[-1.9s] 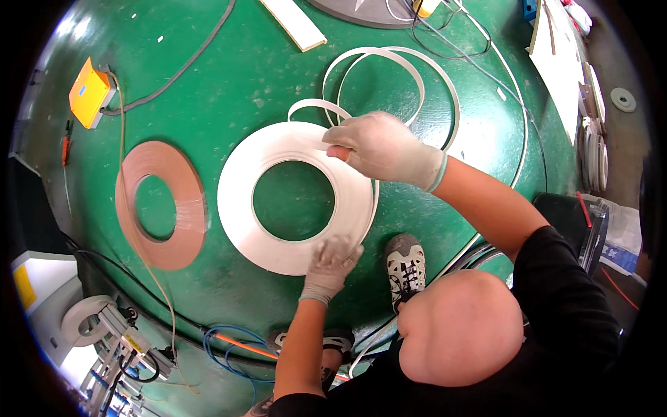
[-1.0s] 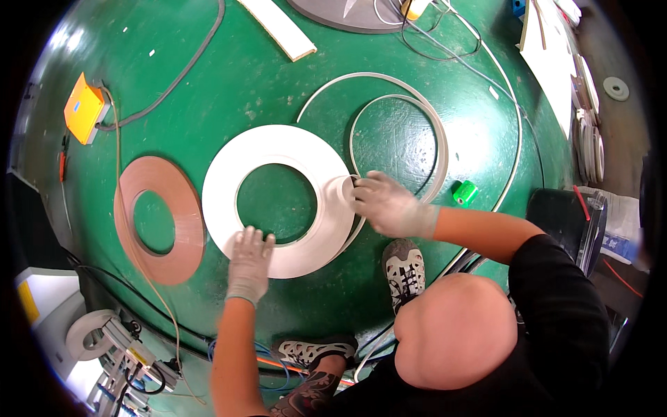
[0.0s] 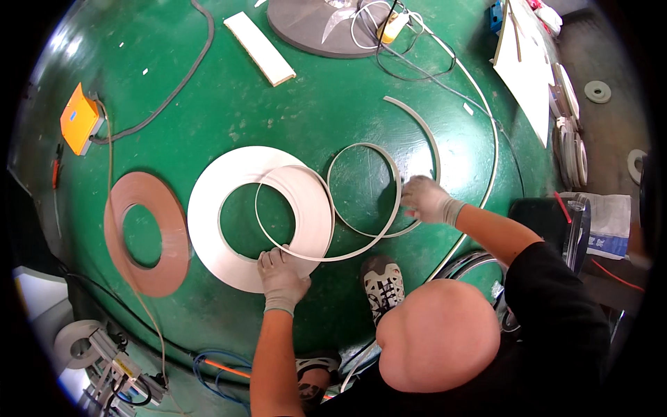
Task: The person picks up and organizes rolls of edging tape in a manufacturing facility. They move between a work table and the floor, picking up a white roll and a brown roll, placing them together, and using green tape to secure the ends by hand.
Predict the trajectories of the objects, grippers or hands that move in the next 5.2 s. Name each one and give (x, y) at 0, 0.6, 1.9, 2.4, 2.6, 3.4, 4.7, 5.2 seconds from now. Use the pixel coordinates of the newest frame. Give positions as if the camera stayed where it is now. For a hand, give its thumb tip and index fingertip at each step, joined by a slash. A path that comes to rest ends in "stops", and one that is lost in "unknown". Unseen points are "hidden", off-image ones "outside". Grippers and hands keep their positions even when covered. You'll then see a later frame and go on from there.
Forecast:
white edging tape roll: (260, 219) (260, 218) (281, 215) (266, 203) (265, 199) (257, 224) stops
left hand: (305, 277)/(284, 247) (324, 251)/(293, 226) (308, 283)/(300, 250) (254, 264)/(259, 234) (303, 262)/(287, 225) (275, 298)/(265, 255) (329, 260)/(289, 232) (335, 237)/(291, 219)
right hand: (408, 215)/(405, 206) (434, 89)/(425, 80) (338, 234)/(314, 225) (347, 179)/(343, 178) (341, 182)/(338, 181) (385, 133)/(363, 125) (382, 200)/(369, 178) (342, 190)/(345, 167)

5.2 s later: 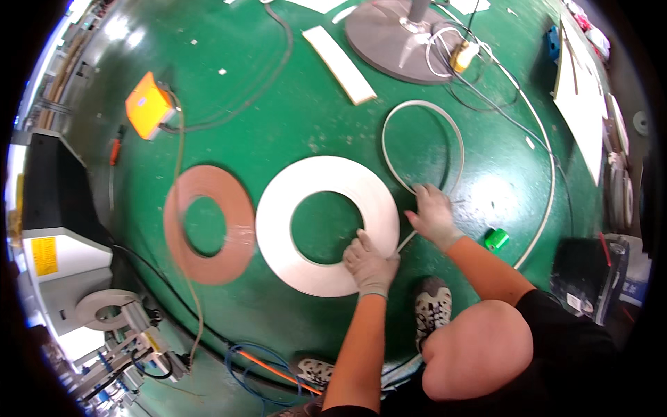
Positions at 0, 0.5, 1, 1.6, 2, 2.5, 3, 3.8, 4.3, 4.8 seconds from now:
white edging tape roll: (327, 226) (346, 228) (372, 198) (362, 208) (317, 208) (324, 217) (325, 228) (327, 228) (330, 226) (333, 225)
green adhesive tape roll: (496, 240) (496, 240) (496, 240) (496, 240) (498, 237) (499, 241) (499, 241) (485, 235) (432, 247) (422, 267)
left hand: (396, 254)/(357, 230) (378, 283)/(369, 248) (398, 266)/(387, 230) (362, 283)/(362, 249) (319, 279)/(323, 239) (356, 275)/(343, 240) (360, 290)/(345, 253) (390, 252)/(348, 238) (388, 244)/(349, 231) (406, 266)/(402, 263)
right hand: (411, 209)/(416, 188) (373, 134)/(362, 126) (343, 201)/(342, 185) (426, 201)/(423, 189) (493, 240)/(502, 221) (429, 235)/(420, 207) (422, 258)/(417, 234) (478, 248)/(489, 220) (426, 270)/(432, 225) (430, 278)/(410, 243)

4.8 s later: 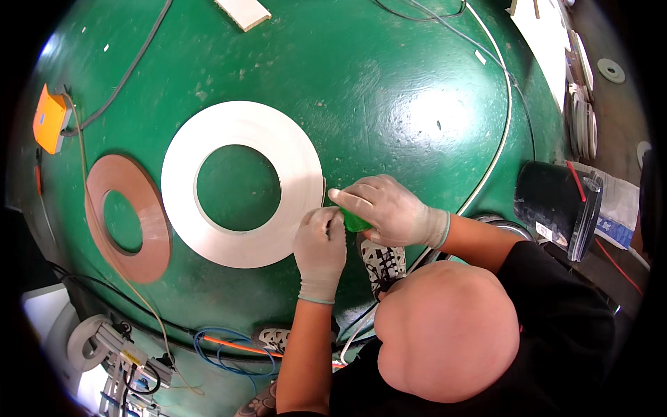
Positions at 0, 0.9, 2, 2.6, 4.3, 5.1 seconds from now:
white edging tape roll: (242, 185) (242, 185) (242, 185) (242, 185) (242, 186) (263, 182)
green adhesive tape roll: (355, 218) (360, 233) (353, 220) (351, 224) (366, 185) (294, 177)
left hand: (338, 216)/(333, 212) (342, 229)/(337, 226) (342, 226)/(338, 224) (331, 221)/(337, 217) (315, 213)/(267, 189) (345, 207)/(308, 182)
right hand: (370, 227)/(333, 191) (372, 237)/(331, 207) (369, 231)/(328, 194) (362, 233)/(326, 199) (365, 200)/(359, 163) (382, 137)/(376, 110)

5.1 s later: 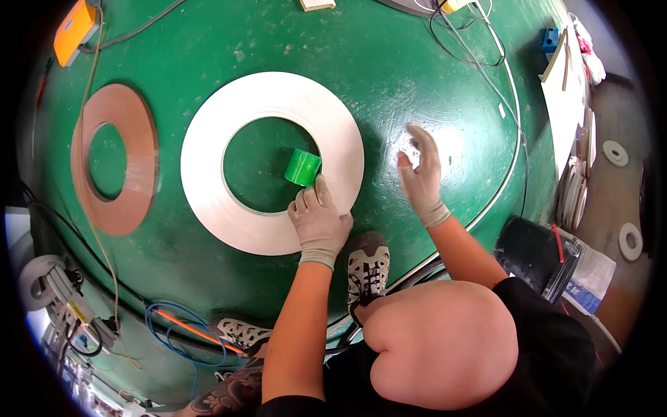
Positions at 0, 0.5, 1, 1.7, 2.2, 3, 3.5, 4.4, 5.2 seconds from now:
white edging tape roll: (272, 164) (272, 165) (282, 160) (293, 149) (290, 156) (311, 141) (336, 133) (197, 173) (167, 207)
green adhesive tape roll: (302, 168) (336, 190) (368, 205) (287, 175) (308, 181) (378, 210) (380, 189) (383, 156) (384, 157)
left hand: (344, 212)/(316, 178) (338, 213)/(318, 186) (334, 220)/(309, 178) (346, 212)/(312, 166) (340, 226)/(327, 196) (327, 232)/(300, 186) (310, 203)/(289, 163) (131, 246)/(138, 204) (76, 242)/(150, 190)
right hand: (403, 155)/(407, 128) (343, 199)/(329, 172) (366, 217)/(373, 180) (347, 153)/(328, 145) (312, 207)/(304, 150) (371, 224)/(381, 180) (230, 147)/(234, 149) (374, 161)/(388, 135) (377, 160)/(390, 137)

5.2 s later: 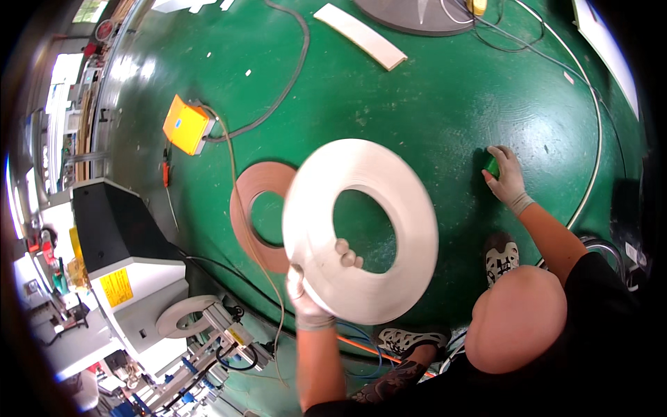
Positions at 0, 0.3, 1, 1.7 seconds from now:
white edging tape roll: (361, 230) (252, 228) (278, 214) (481, 299)
brown edging tape roll: (269, 217) (269, 217) (269, 217) (483, 327)
green adhesive tape roll: (492, 167) (494, 166) (490, 177) (567, 343)
left hand: (281, 266)/(332, 230) (287, 264)/(252, 232) (329, 237)/(294, 219) (462, 316)/(452, 304)
right hand: (488, 171)/(491, 148) (489, 170)/(493, 147) (482, 183)/(489, 161) (562, 352)/(570, 331)

